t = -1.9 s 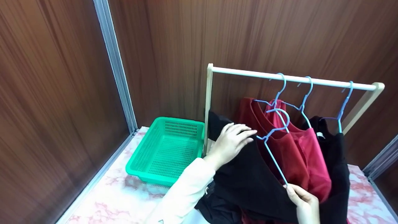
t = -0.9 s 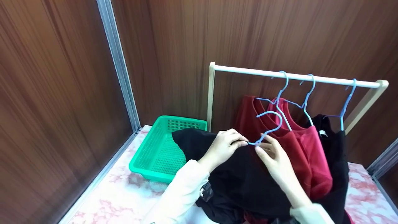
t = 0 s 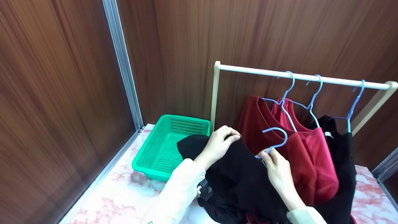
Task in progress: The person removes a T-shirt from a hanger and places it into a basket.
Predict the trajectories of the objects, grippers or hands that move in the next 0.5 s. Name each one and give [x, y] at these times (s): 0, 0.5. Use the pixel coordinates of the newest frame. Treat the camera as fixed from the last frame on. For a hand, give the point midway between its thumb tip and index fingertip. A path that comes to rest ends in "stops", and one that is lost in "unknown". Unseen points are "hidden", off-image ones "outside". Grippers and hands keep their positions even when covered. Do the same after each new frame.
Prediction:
blue wire hanger: [264, 154] [280, 166]
left hand: [242, 135] [223, 123]
right hand: [263, 152] [282, 161]

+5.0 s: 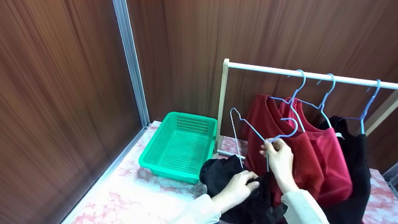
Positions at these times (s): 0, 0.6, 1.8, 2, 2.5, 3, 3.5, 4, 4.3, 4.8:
black T-shirt: [233, 177] [245, 196] [226, 179] [224, 181] [227, 180] [227, 182] [236, 187] stops
blue wire hanger: [267, 141] [258, 141] [262, 115] [262, 114] [263, 113] [264, 107] [264, 99] [255, 96] [255, 94] [249, 96]
left hand: [261, 181] [255, 169] [259, 188] [257, 189] [255, 192] [253, 199] [234, 189] stops
right hand: [268, 140] [257, 148] [262, 126] [260, 125] [262, 123] [260, 122] [264, 112] [261, 112] [260, 110] [255, 112]

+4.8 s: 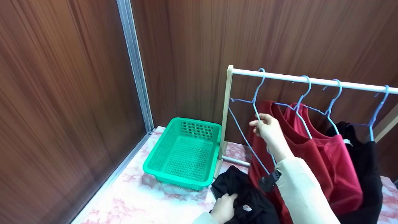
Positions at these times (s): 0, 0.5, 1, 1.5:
black T-shirt: [243, 196] [248, 191] [243, 182] hidden
left hand: [237, 200] [234, 183] [230, 168] unknown

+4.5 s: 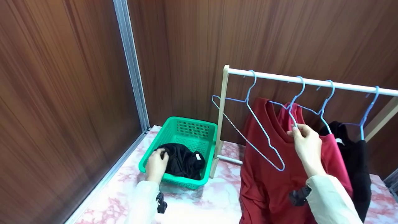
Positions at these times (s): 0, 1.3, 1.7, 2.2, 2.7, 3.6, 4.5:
dark red T-shirt: [278, 171] [278, 171] [278, 169] [280, 165] [283, 165] [279, 172] [274, 178]
blue wire hanger: [289, 109] [290, 109] [291, 109] [298, 106] [305, 108] [302, 126] [300, 140]
left hand: [169, 149] [146, 158] stops
right hand: [296, 124] [296, 123] [297, 122] [304, 122] [308, 124] [305, 139] [303, 148]

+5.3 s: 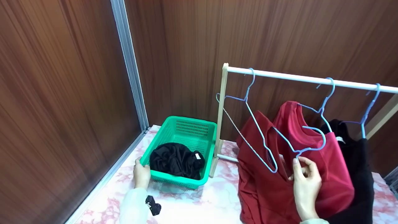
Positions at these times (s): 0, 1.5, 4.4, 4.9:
dark red T-shirt: [269, 180] [263, 186] [261, 199] [260, 193]
blue wire hanger: [297, 154] [291, 168] [275, 174] [280, 180]
left hand: [145, 159] [161, 143] unknown
right hand: [298, 156] [292, 169] [276, 171] [280, 174]

